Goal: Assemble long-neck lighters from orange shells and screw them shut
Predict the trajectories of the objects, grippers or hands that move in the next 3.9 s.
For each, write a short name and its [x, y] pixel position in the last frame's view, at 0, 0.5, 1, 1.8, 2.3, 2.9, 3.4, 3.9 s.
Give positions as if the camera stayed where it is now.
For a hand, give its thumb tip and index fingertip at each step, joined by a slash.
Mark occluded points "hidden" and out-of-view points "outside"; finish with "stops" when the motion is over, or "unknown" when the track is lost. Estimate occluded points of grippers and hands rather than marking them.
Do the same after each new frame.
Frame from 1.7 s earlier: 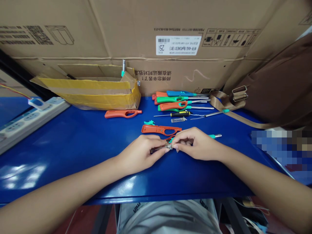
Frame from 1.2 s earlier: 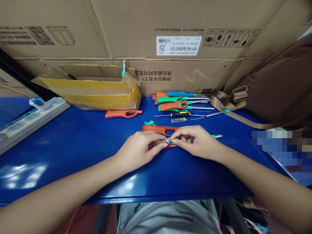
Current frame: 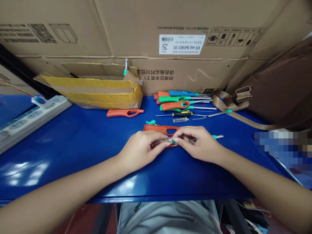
left hand: [169, 144]/[171, 143] [169, 146]/[172, 143] [168, 144]/[171, 142] [168, 145]/[171, 142] [162, 145]/[168, 144] [163, 147]/[163, 145] stops
right hand: [174, 139]/[173, 143] [173, 138]/[172, 143] [174, 138]/[174, 143] [172, 139]/[172, 143] [175, 138]/[172, 138] [174, 147]/[169, 141] stops

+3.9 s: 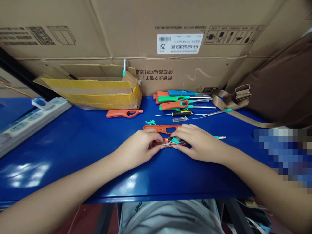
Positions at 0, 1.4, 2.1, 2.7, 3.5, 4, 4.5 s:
left hand: [163, 146]/[164, 146] [161, 146]/[164, 147] [167, 152]/[168, 145] [163, 148]/[174, 146] [159, 148]/[175, 146] stops
right hand: [175, 146]/[171, 141] [173, 143]/[174, 141] [178, 131]/[178, 135] [184, 142]/[184, 141] [187, 142]/[184, 145] [185, 141]/[183, 145] [184, 144]/[183, 144]

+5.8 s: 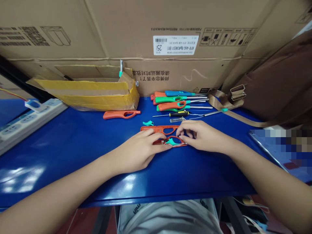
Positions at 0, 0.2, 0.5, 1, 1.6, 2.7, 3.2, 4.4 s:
orange shell cover with green button: [159, 130] [159, 129] [165, 130] [165, 133] [166, 143] [166, 143] [165, 140] hidden
left hand: [156, 150]/[173, 147] [158, 150]/[173, 146] [161, 144]/[169, 135] [159, 140]/[165, 130] [160, 150]/[165, 143] [158, 149]/[161, 144] [161, 145]/[162, 141] [166, 144]/[166, 142]
right hand: [183, 137]/[177, 137] [180, 132]/[173, 130] [178, 132]/[179, 134] [178, 130]/[176, 125] [177, 147]/[171, 139] [176, 148]/[172, 140] [174, 144]/[169, 141] [173, 143]/[170, 137]

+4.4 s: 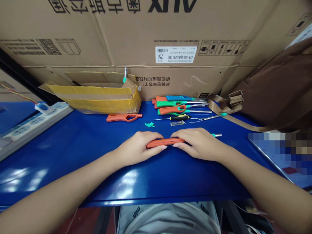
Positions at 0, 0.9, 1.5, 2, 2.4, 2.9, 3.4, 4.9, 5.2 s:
orange long-neck lighter with green trigger: [166, 142] [164, 139] [155, 128] [158, 135] [158, 134] [158, 135] [157, 135] [168, 108] [171, 100]
left hand: [166, 147]/[166, 144] [157, 148]/[156, 142] [146, 134]/[148, 128] [154, 143]/[153, 139] [156, 136]/[149, 144] [156, 137]/[148, 144] [156, 137]/[149, 145] [169, 112]/[161, 120] [174, 98]/[164, 108]
right hand: [173, 146]/[171, 140] [180, 143]/[175, 132] [187, 131]/[189, 131] [178, 139]/[179, 136] [181, 135]/[183, 138] [181, 136]/[181, 139] [180, 137]/[181, 140] [180, 132]/[173, 120] [178, 138]/[170, 129]

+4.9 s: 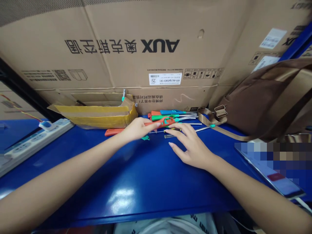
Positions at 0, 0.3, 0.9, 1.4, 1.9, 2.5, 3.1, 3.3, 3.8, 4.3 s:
orange long-neck lighter with green trigger: [161, 123] [164, 115] [163, 120] stops
orange shell half: [115, 132] [115, 132] [115, 132] [124, 130] [120, 132] [120, 139] [159, 160] [161, 157] [163, 157] [160, 149]
orange shell half: hidden hidden hidden hidden hidden hidden [157, 163] [159, 161] [162, 161] [164, 160]
left hand: [161, 126]/[155, 134] [167, 113]/[158, 122] [154, 123]/[157, 121] [131, 130]/[132, 131] [115, 138]/[118, 133] [107, 146]/[111, 143] [151, 168]/[155, 160] [155, 165]/[159, 157] [157, 164]/[161, 155] [156, 155]/[160, 148]
right hand: [171, 144]/[164, 133] [171, 149]/[163, 141] [176, 145]/[168, 136] [172, 145]/[167, 134] [167, 147]/[164, 130] [167, 150]/[162, 133] [163, 168]/[164, 158] [165, 165]/[167, 157] [168, 163]/[169, 156] [172, 164]/[174, 164]

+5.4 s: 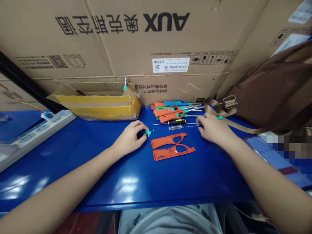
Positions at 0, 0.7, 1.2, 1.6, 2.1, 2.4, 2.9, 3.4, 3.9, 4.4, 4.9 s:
orange long-neck lighter with green trigger: [165, 112] [165, 112] [165, 112] [165, 112] [165, 112] [165, 111] [163, 108] [166, 113] [170, 128] [183, 165] [186, 172]
metal nozzle tube with green collar and wires: [217, 118] hidden hidden hidden [228, 135] [224, 132] stops
black and yellow screwdriver: [175, 122] [175, 122] [175, 122] [175, 122] [175, 122] [175, 122] [175, 122] [174, 121] [177, 116] [171, 122] [182, 112]
left hand: [145, 134]/[149, 133] [157, 148]/[161, 144] [156, 155]/[161, 151] [153, 151]/[155, 150] [152, 131]/[155, 129] [157, 118]/[163, 113] [156, 103]/[157, 107] [157, 109]/[158, 115] [159, 128]/[159, 132] [173, 164]/[178, 163] [171, 176]/[177, 174]
right hand: [200, 126]/[197, 123] [204, 124]/[201, 124] [204, 124]/[203, 123] [203, 125]/[202, 124] [191, 123]/[189, 120] [184, 125]/[178, 119] [183, 125]/[177, 120] [183, 126]/[178, 122] [185, 118]/[181, 118] [183, 120]/[180, 120] [194, 107]/[192, 112]

